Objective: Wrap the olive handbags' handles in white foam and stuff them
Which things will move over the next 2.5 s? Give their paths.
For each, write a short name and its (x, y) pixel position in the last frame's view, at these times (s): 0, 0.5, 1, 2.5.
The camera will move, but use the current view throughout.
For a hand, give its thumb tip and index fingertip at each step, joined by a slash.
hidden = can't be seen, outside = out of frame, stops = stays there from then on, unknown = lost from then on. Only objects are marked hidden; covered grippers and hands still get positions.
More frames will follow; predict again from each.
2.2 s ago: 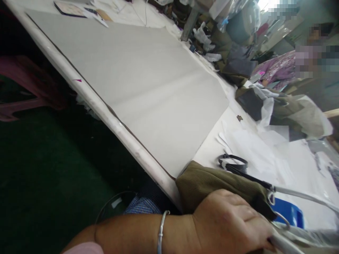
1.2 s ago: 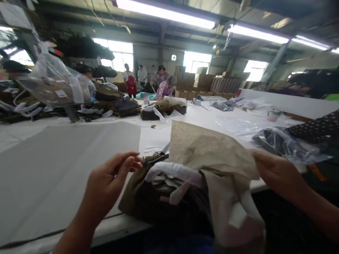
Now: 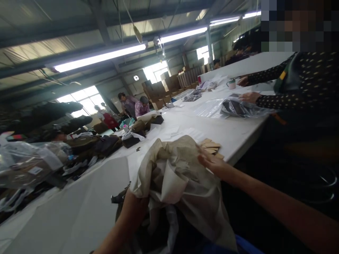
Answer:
olive handbag with foam-wrapped handles: (151, 226) (153, 222) (155, 212) (155, 185)
grey-beige stuffing paper sheet: (177, 180) (161, 166) hidden (149, 180)
left hand: (147, 185)/(155, 175) (166, 193)/(160, 182) unknown
right hand: (195, 156)/(194, 144) (163, 167)/(154, 164) (169, 196)/(160, 186) (168, 167)/(162, 170)

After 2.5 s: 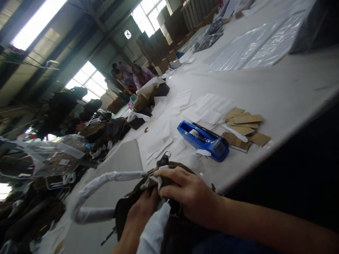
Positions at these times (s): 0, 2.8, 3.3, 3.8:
olive handbag with foam-wrapped handles: (156, 212) (165, 212) (166, 224) (178, 230)
right hand: (172, 191)/(162, 198) (158, 219)/(155, 227) (164, 213)/(155, 218) (168, 188)/(163, 190)

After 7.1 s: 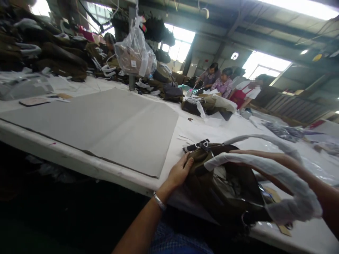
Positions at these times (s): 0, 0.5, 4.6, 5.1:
olive handbag with foam-wrapped handles: (225, 187) (267, 146) stops
grey-beige stuffing paper sheet: (106, 127) (106, 123) (183, 165) (218, 181)
left hand: (191, 160)/(190, 153) (153, 158)/(149, 147) outside (317, 201)/(296, 195)

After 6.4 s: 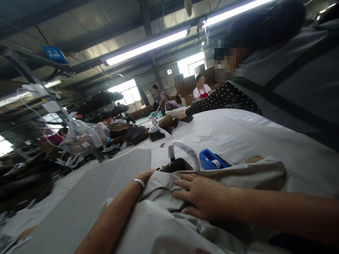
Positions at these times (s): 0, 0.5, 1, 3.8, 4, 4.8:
olive handbag with foam-wrapped handles: (176, 168) (176, 168) (176, 168) (176, 168) (176, 168) (187, 227)
grey-beige stuffing paper sheet: (185, 212) (189, 219) (192, 226) (144, 214) (125, 194) (168, 170)
coiled black shoulder strap: hidden (129, 143) (178, 189) hidden hidden hidden
right hand: (181, 217)/(172, 195) (180, 209)/(171, 192) (193, 174)/(180, 174) (167, 212)/(148, 191) (169, 213)/(148, 191) (186, 187)/(169, 174)

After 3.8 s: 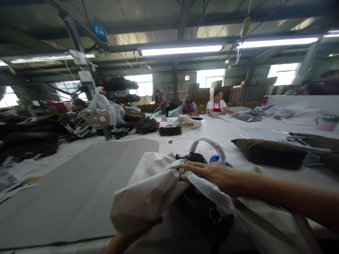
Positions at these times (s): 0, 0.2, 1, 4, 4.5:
olive handbag with foam-wrapped handles: (199, 205) (199, 205) (203, 204) (193, 197) (198, 205)
grey-beige stuffing paper sheet: (169, 183) (159, 162) (197, 155) hidden (256, 204)
right hand: (196, 184)/(179, 165) (197, 185)/(180, 165) (211, 171)/(203, 155) unknown

